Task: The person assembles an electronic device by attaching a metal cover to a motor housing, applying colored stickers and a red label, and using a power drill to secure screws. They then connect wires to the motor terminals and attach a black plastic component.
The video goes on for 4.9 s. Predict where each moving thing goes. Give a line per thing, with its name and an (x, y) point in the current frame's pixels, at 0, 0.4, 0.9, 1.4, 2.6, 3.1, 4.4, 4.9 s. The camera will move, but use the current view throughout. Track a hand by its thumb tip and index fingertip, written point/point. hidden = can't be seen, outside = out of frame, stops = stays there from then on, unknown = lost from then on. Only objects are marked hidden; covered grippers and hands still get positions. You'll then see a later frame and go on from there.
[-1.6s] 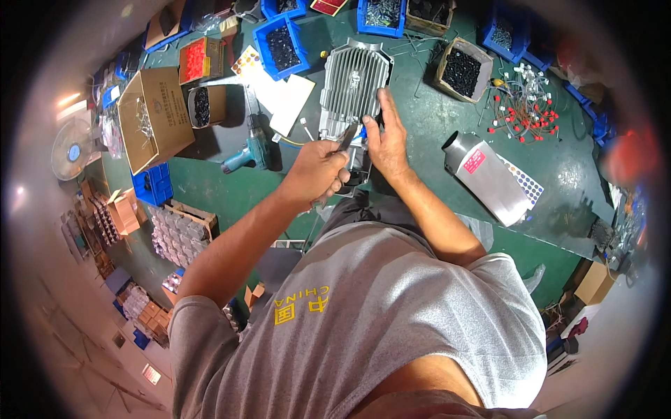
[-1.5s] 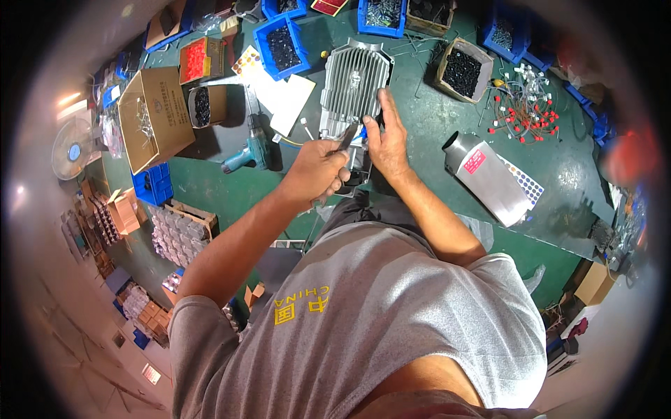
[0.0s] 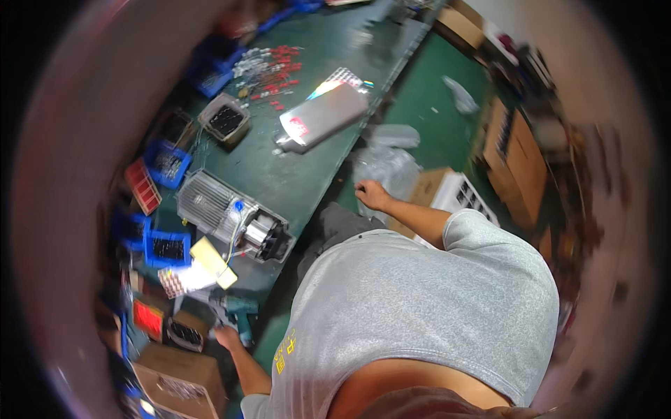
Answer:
black plastic module with wires: hidden (460, 202) (460, 202) (459, 202) (388, 244) (338, 271) (318, 222) (277, 263)
left hand: (222, 326)/(218, 323) (245, 305)/(244, 307) (263, 289)/(261, 292) (291, 275)/(288, 281) (382, 233)/(363, 203) (326, 245)/(319, 243) (207, 230)/(199, 218) (296, 255)/(259, 222)
right hand: (356, 193)/(357, 189) (403, 261)/(405, 263) (442, 211)/(442, 211) (455, 201)/(453, 206) (385, 210)/(381, 202) (329, 249)/(322, 236) (286, 184)/(293, 197) (259, 207)/(257, 224)

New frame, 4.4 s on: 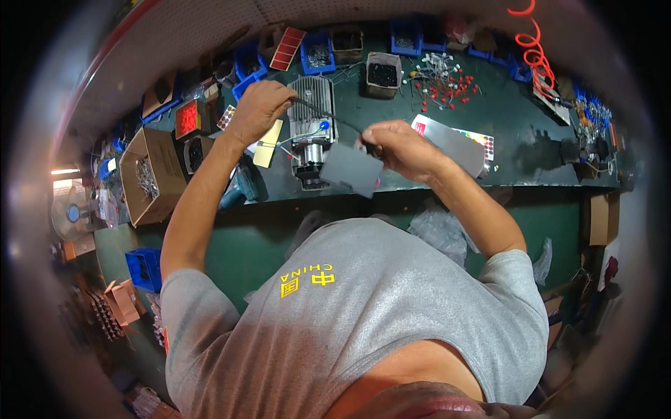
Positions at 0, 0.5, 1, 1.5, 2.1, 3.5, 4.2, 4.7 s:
black plastic module with wires: (352, 169) (299, 159) (265, 181) (248, 174) (246, 171) (279, 158) (284, 158) (289, 158)
left hand: (290, 105)/(294, 94) (317, 181)/(323, 134) (285, 192)/(287, 168) (276, 180)/(266, 164) (266, 187)/(266, 165) (290, 166)/(286, 133) (293, 164)/(290, 131) (292, 163)/(284, 132)
right hand: (365, 132)/(360, 146) (334, 130)/(320, 139) (303, 160)/(298, 166) (290, 173)/(289, 166) (286, 175)/(289, 163) (298, 137)/(304, 145) (299, 138)/(304, 145) (316, 155)/(320, 156)

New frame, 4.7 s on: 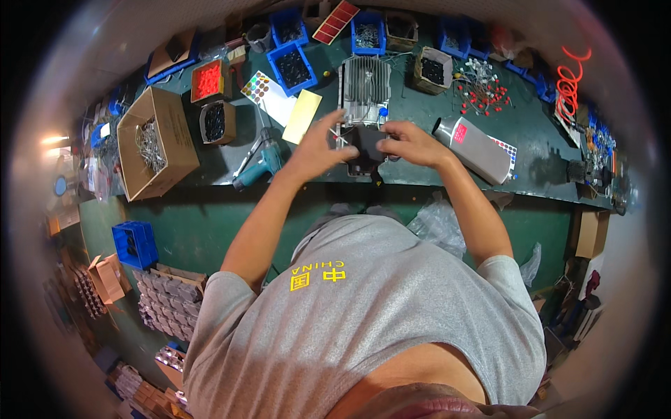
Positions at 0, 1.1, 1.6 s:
black plastic module with wires: (365, 145) (405, 135) (403, 136)
left hand: (348, 147)/(341, 112) (379, 127)/(379, 119) (383, 131)/(385, 121)
right hand: (381, 144)/(381, 144) (415, 123)/(406, 138) (412, 123)/(398, 133)

